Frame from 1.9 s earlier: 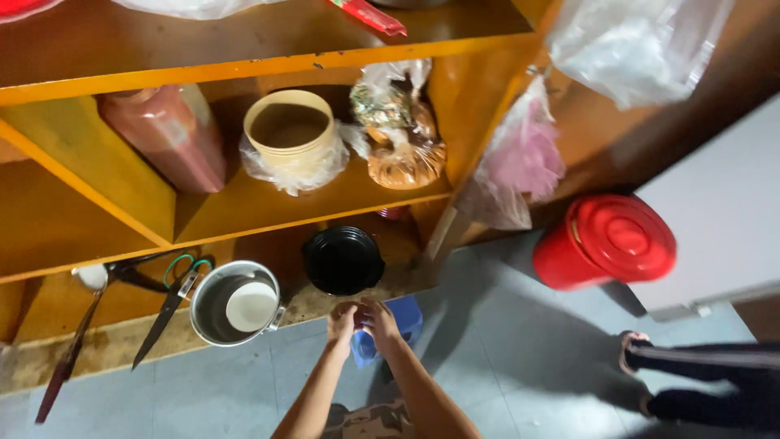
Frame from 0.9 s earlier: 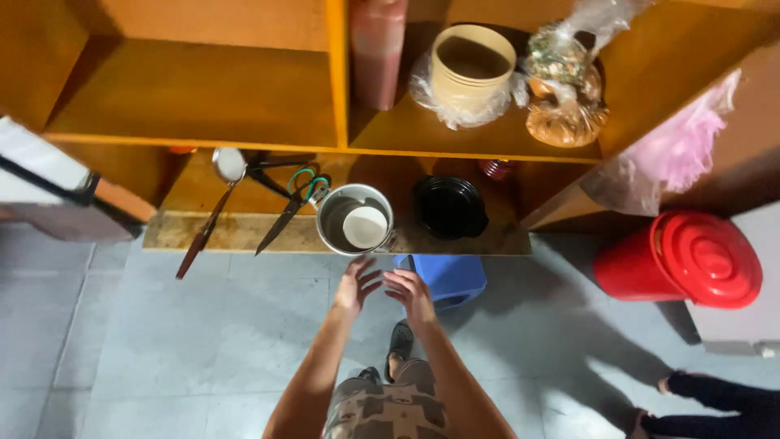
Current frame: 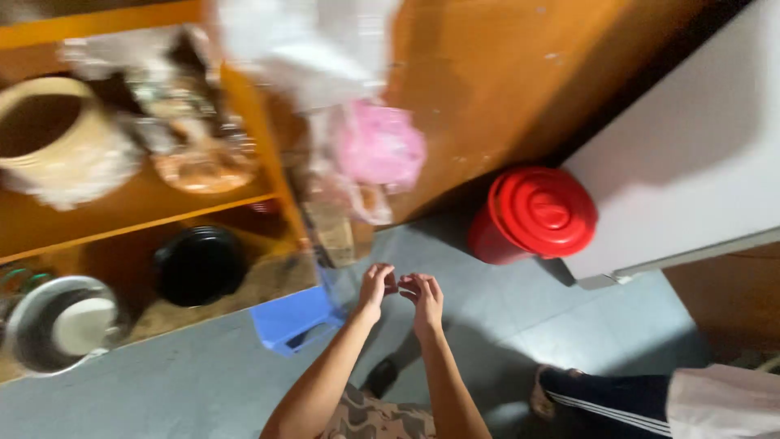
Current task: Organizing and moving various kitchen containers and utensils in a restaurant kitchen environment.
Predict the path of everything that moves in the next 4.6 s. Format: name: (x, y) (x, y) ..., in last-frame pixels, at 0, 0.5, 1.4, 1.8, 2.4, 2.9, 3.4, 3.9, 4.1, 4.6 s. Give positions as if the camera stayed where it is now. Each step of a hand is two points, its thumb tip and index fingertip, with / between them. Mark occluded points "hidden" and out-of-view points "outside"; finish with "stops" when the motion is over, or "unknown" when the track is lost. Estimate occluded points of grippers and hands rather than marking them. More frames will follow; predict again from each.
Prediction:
refrigerator door: (682, 260) (682, 260) outside outside outside outside outside outside outside outside
left hand: (391, 270)/(394, 272) (537, 221)/(537, 224) outside/(757, 151) outside/(748, 129) outside outside/(773, 209) outside outside outside outside
right hand: (422, 280)/(415, 280) (576, 245)/(568, 243) outside outside outside outside outside outside outside outside

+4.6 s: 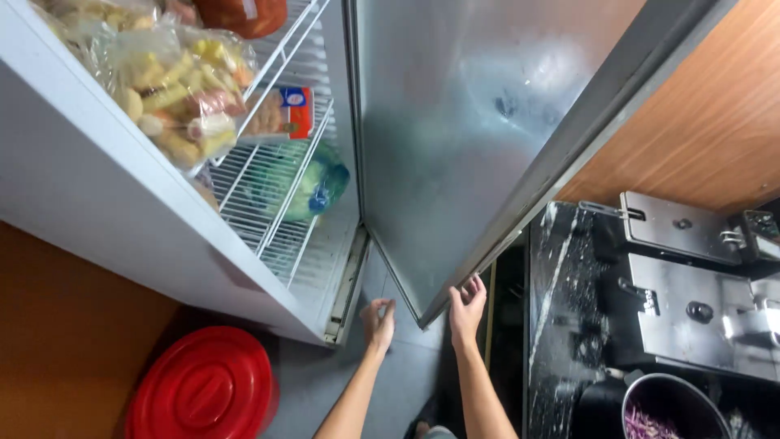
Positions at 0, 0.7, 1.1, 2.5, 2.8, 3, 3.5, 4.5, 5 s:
refrigerator door: (487, 140) (472, 129) stops
left hand: (393, 304)/(387, 305) (370, 305)/(370, 305) (334, 308)/(339, 308) (318, 220)/(330, 225) (307, 232)/(320, 237) (306, 242)/(313, 241) (332, 249)/(322, 243) (312, 210)/(297, 202) (315, 124)/(303, 110)
right hand: (454, 289)/(472, 277) (436, 270)/(434, 270) (388, 265)/(388, 264) (342, 210)/(341, 210) (334, 217)/(332, 217) (335, 219)/(331, 214) (355, 226)/(352, 217) (313, 177)/(311, 181) (315, 116)/(310, 80)

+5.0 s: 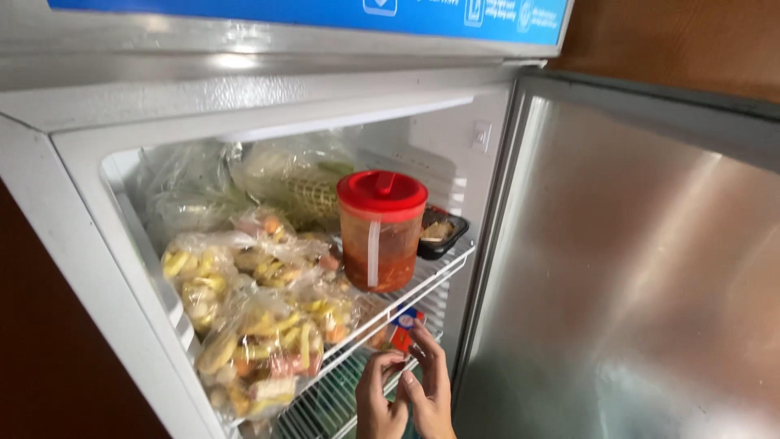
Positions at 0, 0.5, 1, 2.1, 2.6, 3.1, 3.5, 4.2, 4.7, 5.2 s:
refrigerator door: (628, 280) (628, 280) (628, 280) (628, 280) (628, 280) (628, 280) (628, 280) (628, 280) outside (342, 375)
clear pitcher of red sauce: (380, 241) (381, 248) (393, 248) outside outside outside outside outside stops
red pitcher lid: (381, 193) (383, 195) (399, 204) outside outside outside outside outside stops
left hand: (406, 374)/(400, 356) (403, 288)/(366, 253) (410, 262)/(391, 270) outside outside outside outside outside outside outside
right hand: (406, 370)/(418, 332) (403, 287)/(434, 251) (402, 288)/(436, 248) outside outside outside outside outside outside outside

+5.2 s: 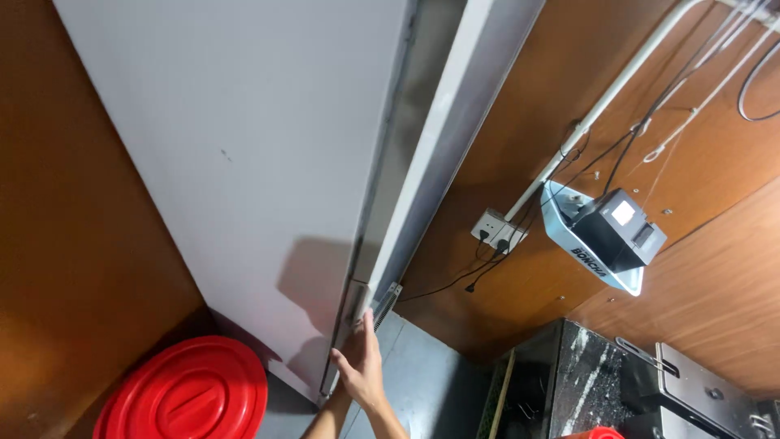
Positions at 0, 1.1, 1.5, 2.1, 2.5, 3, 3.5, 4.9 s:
refrigerator door: (420, 171) (506, 271) stops
red pitcher lid: (597, 434) (597, 434) (597, 434) outside outside outside stops
left hand: (378, 345)/(380, 324) outside/(528, 426) outside outside outside outside outside outside
right hand: (338, 354)/(370, 315) outside outside outside outside outside outside outside

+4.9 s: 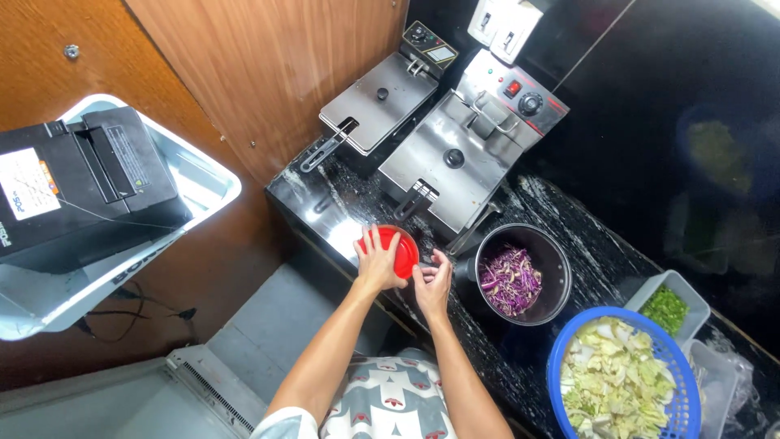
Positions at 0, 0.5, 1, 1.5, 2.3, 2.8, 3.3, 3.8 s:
red pitcher lid: (389, 252) (395, 257) (392, 239) (449, 207) (459, 198) stops
dark pot of purple cabbage: (523, 274) (523, 274) (523, 274) (523, 274) (523, 274) (523, 274) (547, 284) (569, 290)
left hand: (404, 285)/(399, 233) (397, 260)/(386, 253) (357, 235)/(374, 230) (432, 196)/(433, 193) (449, 248)/(444, 253) (462, 302)/(464, 282) (505, 301)/(495, 281) (512, 315)/(507, 327)
right hand: (415, 267)/(436, 250) (413, 289)/(432, 274) (419, 265)/(410, 257) (462, 228)/(458, 224) (450, 270)/(450, 265) (464, 341)/(463, 336) (532, 337)/(531, 334) (545, 362)/(547, 354)

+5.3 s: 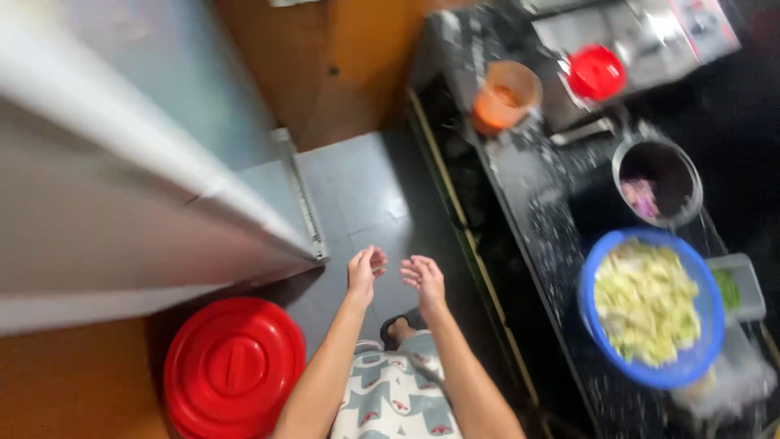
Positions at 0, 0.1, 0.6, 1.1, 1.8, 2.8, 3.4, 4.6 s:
left hand: (370, 250)/(376, 254) (332, 256)/(343, 263) outside outside outside outside outside outside
right hand: (417, 262)/(411, 260) (377, 269)/(374, 268) outside outside outside outside outside outside

